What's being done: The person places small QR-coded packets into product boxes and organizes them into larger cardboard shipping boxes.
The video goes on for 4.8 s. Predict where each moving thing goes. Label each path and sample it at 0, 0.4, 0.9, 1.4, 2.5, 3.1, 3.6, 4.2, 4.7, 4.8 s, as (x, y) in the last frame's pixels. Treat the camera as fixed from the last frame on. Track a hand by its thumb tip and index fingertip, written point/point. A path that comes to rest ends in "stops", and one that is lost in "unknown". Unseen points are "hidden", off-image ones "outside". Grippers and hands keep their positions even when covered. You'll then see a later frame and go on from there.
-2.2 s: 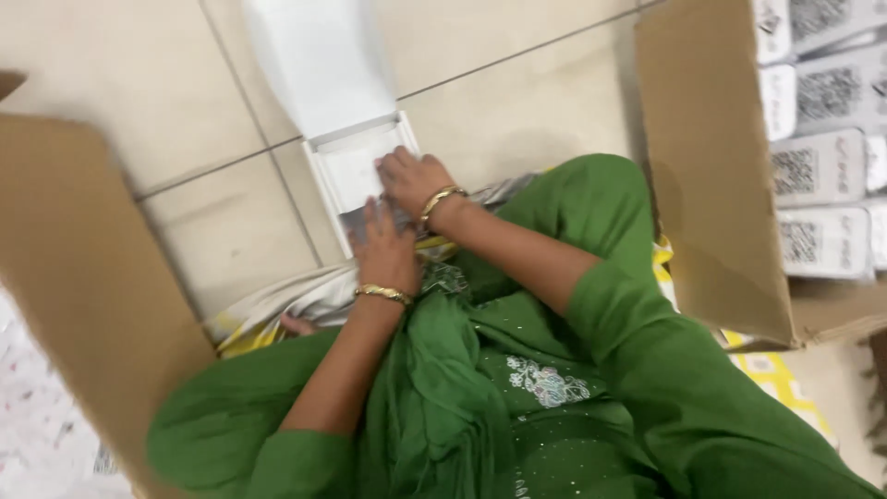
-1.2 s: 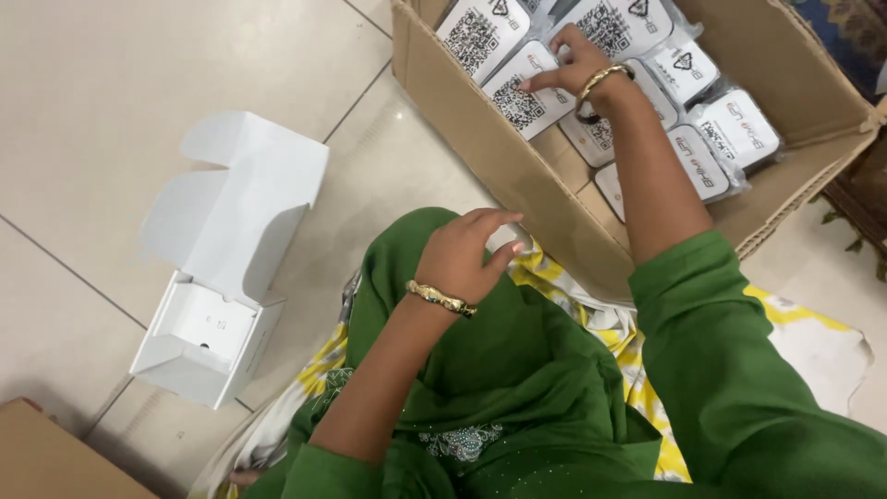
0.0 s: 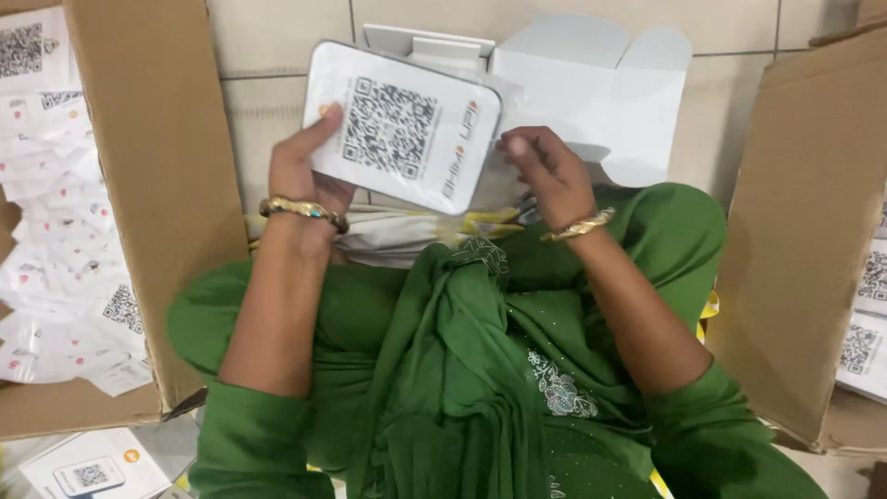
white Jio product box: (450, 62) (453, 98) (417, 102) (417, 102) (432, 138) (446, 141) (465, 141) (460, 121) stops
white QR-code speaker device: (399, 128) (351, 104) (434, 193) (467, 135) (440, 144) (449, 149) (463, 140) (457, 125) stops
left hand: (339, 111)/(351, 94) (281, 91)/(302, 85) (404, 137)/(408, 138) (452, 179)/(415, 108) (434, 221)/(412, 125) (434, 222)/(420, 121) (426, 216)/(385, 150) (140, 284)/(90, 303) (116, 289)/(96, 303) (74, 304)/(31, 308)
right hand: (504, 161)/(508, 129) (470, 157)/(464, 144) (461, 189)/(467, 124) (474, 137)/(480, 121) (481, 215)/(488, 110) (473, 208)/(472, 107) (428, 186)/(446, 116) (84, 330)/(50, 301) (173, 261)/(158, 246) (270, 220)/(261, 206)

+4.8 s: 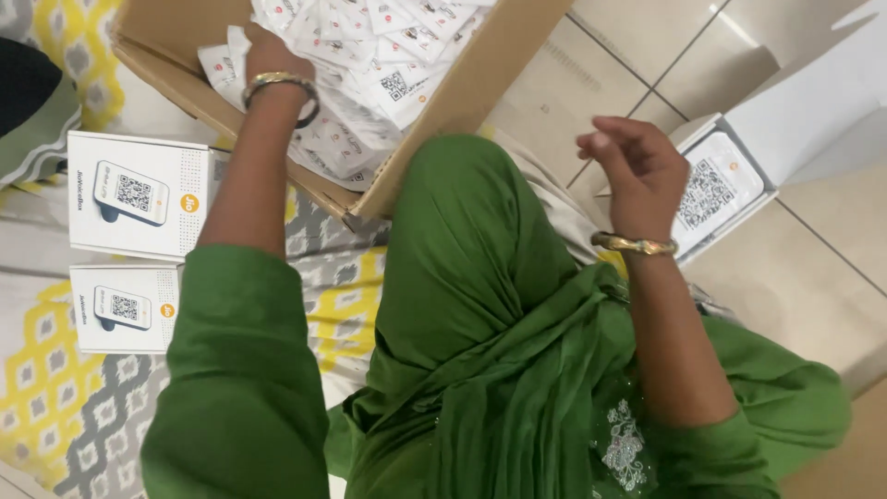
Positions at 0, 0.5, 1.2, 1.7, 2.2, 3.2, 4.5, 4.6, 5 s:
white Jio product box: (710, 187) (710, 187) (710, 187) (710, 187) (705, 205) (745, 210) (660, 201) stops
flat QR-code packet: hidden (726, 165) (730, 196) (732, 192) (734, 205) (711, 240) hidden hidden hidden
left hand: (296, 64)/(264, 38) (631, 128)/(654, 31) (688, 173)/(735, 121) (676, 231)/(732, 176) (681, 240)/(731, 185) (687, 178)/(771, 105) (625, 185)/(604, 179) (641, 194)/(605, 198) (632, 217)/(595, 223)
right hand: (597, 140)/(600, 125) (797, 230)/(812, 185) (702, 223)/(761, 208) (713, 221)/(766, 198) outside/(876, 148) (797, 225)/(845, 194) (718, 241)/(740, 225) (715, 243)/(714, 229) (682, 259)/(662, 267)

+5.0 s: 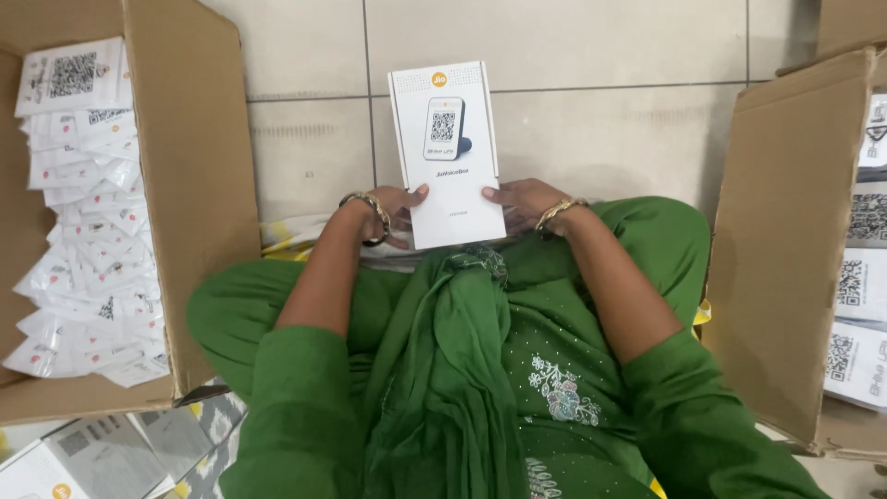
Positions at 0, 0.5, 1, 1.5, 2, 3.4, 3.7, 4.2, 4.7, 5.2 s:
white Jio product box: (445, 152) (449, 161) (452, 151) (451, 139) (467, 143) hidden hidden hidden hidden hidden
white Jio product box: (80, 462) (80, 462) (80, 462) (80, 462) (80, 462) (80, 462) (80, 462) (80, 462) outside outside
left hand: (428, 189)/(421, 208) (431, 201)/(423, 205) (444, 224)/(415, 133) (418, 190)/(435, 145) (434, 204)/(444, 155) (449, 192)/(439, 151) (441, 186)/(441, 156) (93, 487)/outside outside outside
right hand: (485, 191)/(494, 201) (488, 210)/(488, 203) (483, 228)/(483, 135) (479, 189)/(455, 154) (467, 202)/(457, 162) (544, 2)/outside (494, 76)/(486, 23) (219, 342)/(198, 316) outside/(111, 487) outside/(142, 444)

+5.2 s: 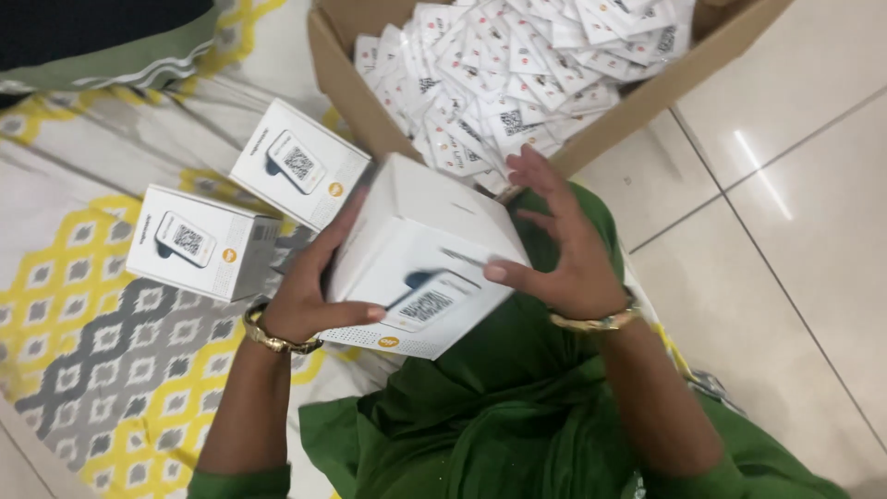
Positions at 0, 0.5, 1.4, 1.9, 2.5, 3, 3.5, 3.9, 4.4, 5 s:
white Jio product box: (423, 263) (812, 275) (799, 266) (828, 266) (816, 277) (828, 276) (864, 327) stops
left hand: (378, 316)/(366, 195) outside (709, 303)/(719, 293) (705, 322)/(714, 295) (699, 327)/(718, 295) (707, 334)/(745, 292) outside outside outside (886, 301)/(865, 318)
right hand: (491, 279)/(510, 174) (835, 330)/(794, 300) (804, 342)/(793, 337) outside (831, 240)/(841, 235) (751, 273)/(772, 252) outside outside outside (882, 448)/outside

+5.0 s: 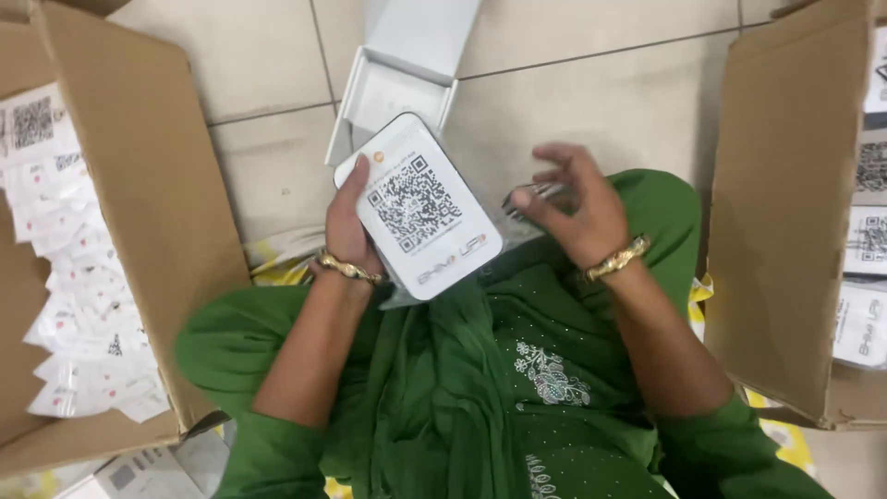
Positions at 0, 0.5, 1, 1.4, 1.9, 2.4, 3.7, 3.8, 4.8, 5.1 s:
white Jio product box: (395, 100) (395, 100) (408, 122) (408, 116) (423, 129) (434, 134) (434, 134) (434, 134) (438, 144) (455, 133)
white QR-code speaker device: (417, 205) (377, 131) (382, 128) (386, 119) (387, 156) (293, 229) hidden hidden hidden hidden
flat QR-code packet: hidden hidden hidden hidden hidden hidden (432, 134) (430, 137) (435, 143) (457, 190)
left hand: (362, 157)/(405, 152) (368, 143)/(337, 94) (383, 205)/(345, 110) (399, 202)/(348, 105) (419, 210)/(387, 143) (135, 265)/(106, 269) (397, 187)/(381, 188) (395, 192)/(380, 188) (446, 207)/(409, 147) (445, 201)/(397, 185)
right hand: (518, 203)/(535, 156) (423, 120)/(424, 134) (427, 184)/(458, 84) (438, 196)/(459, 85) (458, 202)/(444, 112) (88, 307)/(51, 295) (451, 158)/(485, 90) (447, 161)/(487, 84) (484, 24)/(475, 22) (475, 119)/(479, 63)

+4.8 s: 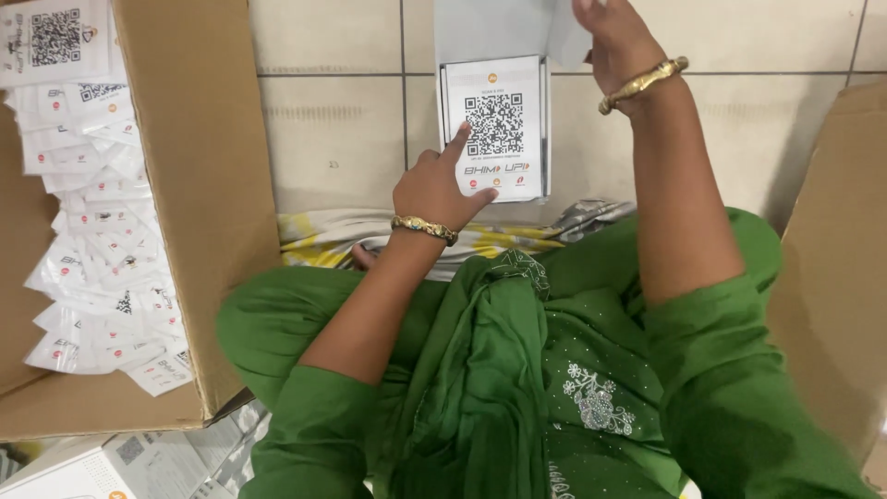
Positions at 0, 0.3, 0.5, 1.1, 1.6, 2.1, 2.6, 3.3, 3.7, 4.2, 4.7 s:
white Jio product box: (493, 128) (517, 119) (513, 118) (516, 126) (499, 141) (496, 140) (495, 128) (501, 132) (519, 141) (528, 46) hidden
flat QR-code packet: (495, 128) (506, 183) (506, 183) hidden hidden hidden hidden hidden hidden hidden hidden
left hand: (493, 200)/(464, 126) (492, 192)/(440, 164) (489, 188)/(449, 153) (452, 163)/(442, 70) (410, 176)/(465, 118) (479, 209)/(414, 155) (478, 214)/(426, 156) (478, 180)/(482, 147) (485, 201)/(488, 171) (485, 179)/(493, 159) (484, 183)/(491, 164)
right hand: (588, 2)/outside (549, 110)/(570, 47) (547, 111)/(565, 48) (553, 107)/(562, 50) (612, 168)/(549, 95) (540, 206)/(539, 180) (547, 220)/(559, 154) (519, 184)/(505, 140) (509, 208)/(504, 164) (514, 110)/(479, 89) outside

